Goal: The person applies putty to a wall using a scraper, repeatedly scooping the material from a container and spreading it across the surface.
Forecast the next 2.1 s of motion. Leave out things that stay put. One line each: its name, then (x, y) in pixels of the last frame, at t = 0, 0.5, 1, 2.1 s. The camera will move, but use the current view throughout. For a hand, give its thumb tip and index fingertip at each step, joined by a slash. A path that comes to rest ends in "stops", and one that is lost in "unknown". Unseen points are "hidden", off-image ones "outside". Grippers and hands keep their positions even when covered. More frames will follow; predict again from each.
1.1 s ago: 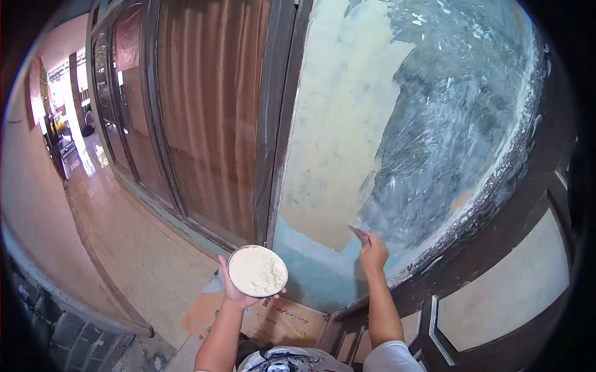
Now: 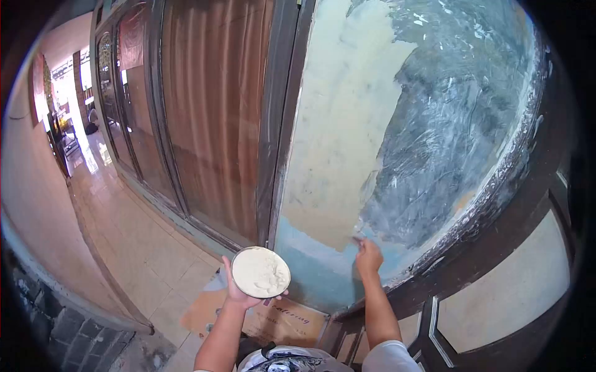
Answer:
round container of cream putty: (261, 272) (261, 273) (267, 275) (274, 258)
red putty scraper: (359, 240) (358, 242) (351, 249) (325, 253)
left hand: (216, 258)/(269, 252) (217, 259)/(270, 253) (226, 258)/(277, 254) (238, 233)/(288, 241)
right hand: (361, 247)/(359, 243) (364, 249)/(364, 243) (364, 241)/(365, 235) (340, 264)/(337, 255)

